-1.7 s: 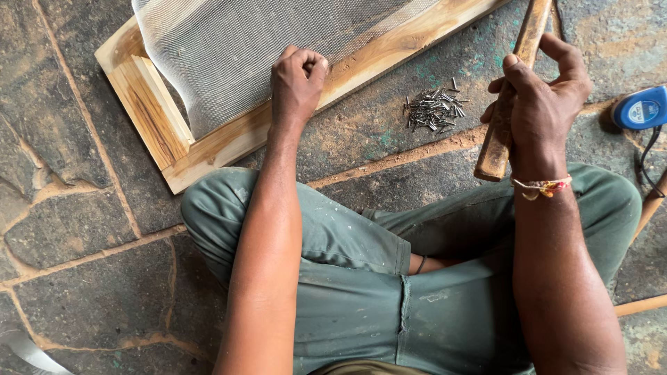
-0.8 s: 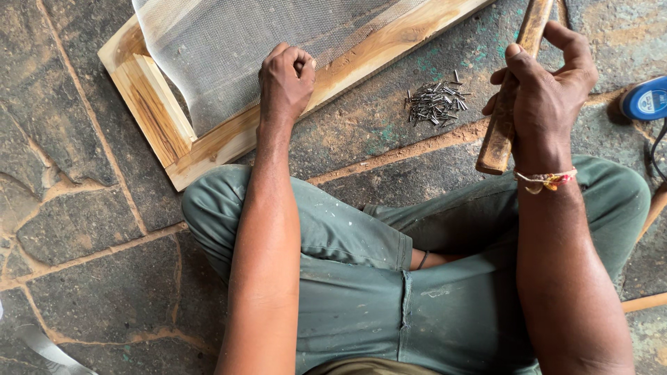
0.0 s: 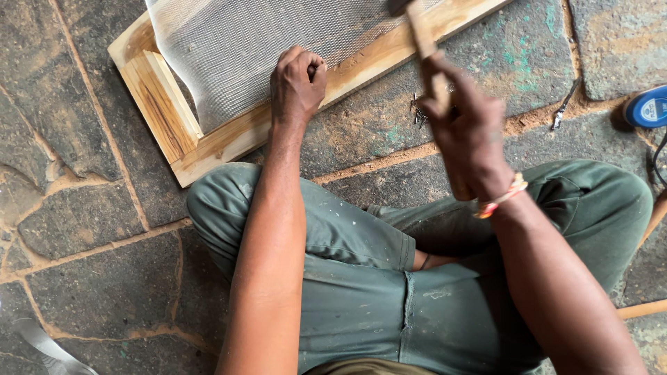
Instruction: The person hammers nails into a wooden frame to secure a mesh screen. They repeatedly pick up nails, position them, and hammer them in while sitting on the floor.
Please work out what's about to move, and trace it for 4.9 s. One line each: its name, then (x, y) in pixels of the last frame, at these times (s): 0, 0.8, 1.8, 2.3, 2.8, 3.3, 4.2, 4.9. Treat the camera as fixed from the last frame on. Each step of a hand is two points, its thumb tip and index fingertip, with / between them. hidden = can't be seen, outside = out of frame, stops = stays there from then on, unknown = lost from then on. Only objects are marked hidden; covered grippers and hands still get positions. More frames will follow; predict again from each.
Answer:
wooden-handled hammer: (432, 78) (369, 100) (379, 103) (371, 84) (355, 67) (366, 60) (352, 94) (359, 124)
wooden frame with mesh screen: (279, 54) (279, 54) (279, 54) (262, 54) (265, 60) (269, 62) (267, 63) (257, 53)
left hand: (318, 63)/(316, 72) (327, 64)/(325, 69) (287, 81)/(282, 54) (281, 139)/(269, 101) (284, 139)/(272, 105) (288, 136)/(274, 105) (288, 134)/(273, 102) (275, 135)/(263, 105)
right hand: (422, 100)/(436, 61) (368, 128)/(373, 92) (384, 137)/(389, 100) (377, 131)/(381, 94) (359, 116)/(356, 87) (370, 108)/(375, 72) (361, 130)/(353, 98) (363, 161)/(365, 129)

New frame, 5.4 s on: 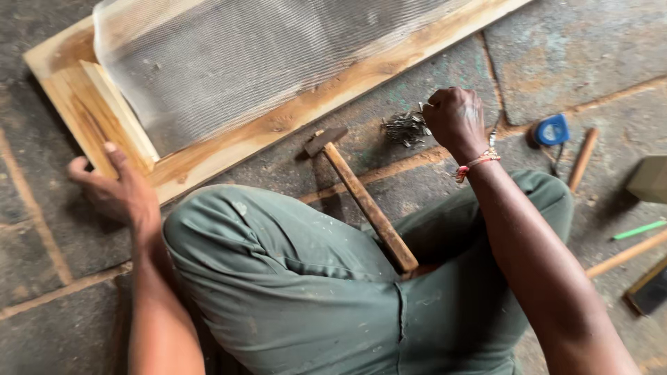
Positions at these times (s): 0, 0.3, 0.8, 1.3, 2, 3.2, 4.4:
wooden-handled hammer: (362, 196) (362, 196) (362, 196) (362, 196) (378, 189) (386, 177) (366, 114)
wooden frame with mesh screen: (245, 73) (250, 81) (295, 55) (295, 55) (295, 55) (295, 55) (303, 53)
small steel nail: hidden hidden hidden (394, 137) (304, 90) (303, 90) hidden
left hand: (103, 146)/(82, 158) (116, 151)/(97, 166) (282, 131)/(276, 100) (392, 146)/(391, 132) (304, 91)/(302, 93) (304, 90)/(303, 90) (302, 148)/(282, 108)
right hand: (434, 105)/(431, 106) (433, 107)/(438, 112) (431, 102)/(425, 111) (404, 132)/(399, 139) (382, 216)/(389, 184) (389, 198)/(388, 178) (377, 148)/(376, 118)

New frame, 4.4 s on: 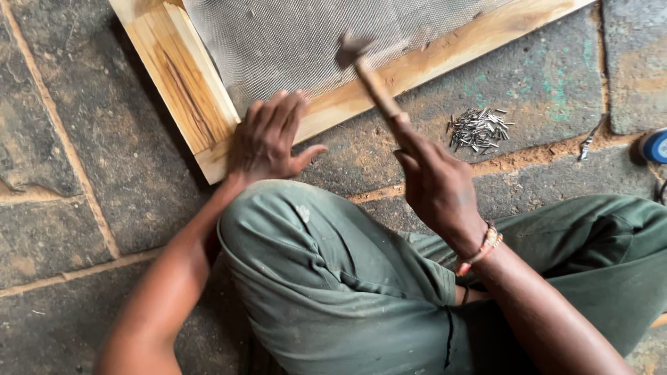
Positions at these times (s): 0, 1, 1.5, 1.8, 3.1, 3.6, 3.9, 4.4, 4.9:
wooden-handled hammer: (393, 112) (377, 120) (379, 121) (368, 116) (395, 190) (397, 193) (398, 192) (396, 197) (400, 193)
wooden frame with mesh screen: (311, 52) (300, 58) (301, 64) (304, 64) hidden (336, 16) (340, 10) stops
left hand: (321, 143)/(300, 98) (311, 142)/(296, 111) stops
right hand: (400, 156)/(401, 124) (391, 146)/(394, 105) (393, 148)/(396, 111) (390, 141)/(389, 112) (392, 197)/(399, 179) (393, 199)/(402, 184) (393, 199)/(403, 183) (389, 199)/(399, 183) (398, 193)/(405, 180)

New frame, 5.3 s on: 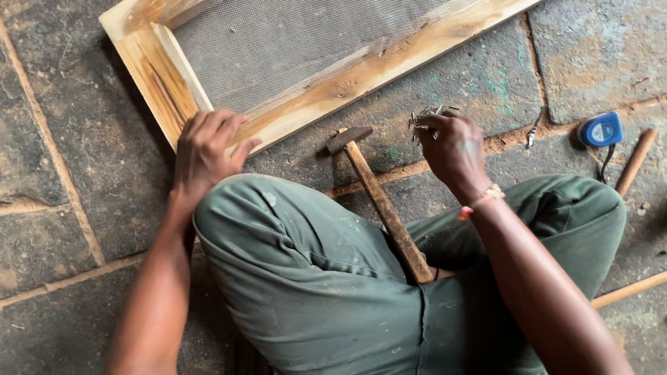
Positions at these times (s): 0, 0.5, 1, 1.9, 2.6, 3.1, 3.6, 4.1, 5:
wooden-handled hammer: (380, 200) (380, 200) (380, 200) (380, 200) (380, 200) (380, 200) (380, 200) (375, 199) (334, 154)
wooden frame with mesh screen: (292, 57) (303, 47) (303, 51) (267, 82) stops
small steel nail: hidden hidden hidden (275, 119) (266, 104) (267, 102) (267, 103) (265, 103) (270, 106)
left hand: (257, 141)/(245, 119) (252, 148)/(225, 133) (240, 139)/(228, 129) (267, 123)/(269, 118) (260, 108)/(256, 106) (263, 106)/(257, 106) (263, 107)/(258, 108) (259, 106)/(256, 111) (261, 105)/(259, 115)
right hand: (419, 131)/(420, 123) (423, 117)/(426, 119) (376, 128)/(372, 115) (276, 122)/(280, 109) (281, 150)/(272, 98) (279, 152)/(271, 98) (283, 156)/(275, 98) (370, 219)/(375, 171) (344, 176)/(343, 136)

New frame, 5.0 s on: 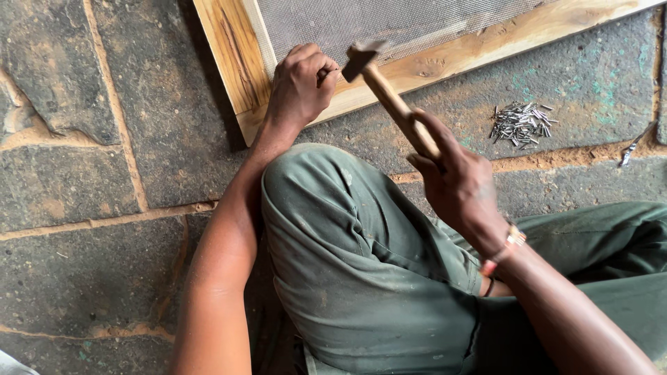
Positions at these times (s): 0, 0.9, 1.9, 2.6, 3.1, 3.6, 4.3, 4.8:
wooden-handled hammer: (415, 130) (423, 116) (465, 83) (463, 57) (457, 54) (467, 62) (452, 62) (456, 55)
wooden frame with mesh screen: (375, 42) (375, 42) outside outside outside outside outside outside
left hand: (331, 68)/(326, 78) (299, 59)/(279, 35) (362, 101)/(360, 54) (363, 95)/(360, 56) (362, 95)/(359, 58) stops
right hand: (412, 156)/(423, 113) (422, 148)/(429, 109) (460, 120)/(476, 79) (460, 99)/(469, 64) (458, 95)/(467, 58) (461, 99)/(474, 58) (454, 98)/(458, 66) (457, 96)/(456, 66)

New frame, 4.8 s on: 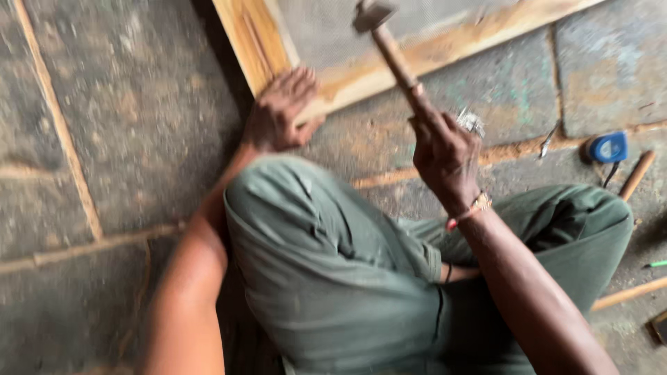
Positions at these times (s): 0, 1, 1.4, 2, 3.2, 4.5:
wooden-handled hammer: (411, 85) (397, 187) (402, 186) (399, 188) (410, 194) (410, 198)
wooden frame with mesh screen: (365, 35) (424, 22) stops
small steel nail: hidden hidden hidden hidden (319, 45) (318, 79)
left hand: (319, 116)/(314, 82) (425, 109)/(431, 113) (423, 108)/(421, 108) (420, 113)/(416, 113) (322, 43)/(316, 44) (316, 78)/(308, 82)
right hand: (411, 120)/(410, 95) (395, 188)/(399, 173) (397, 187)/(402, 178) (393, 191)/(400, 179) (405, 197)/(407, 185) (401, 200)/(404, 191)

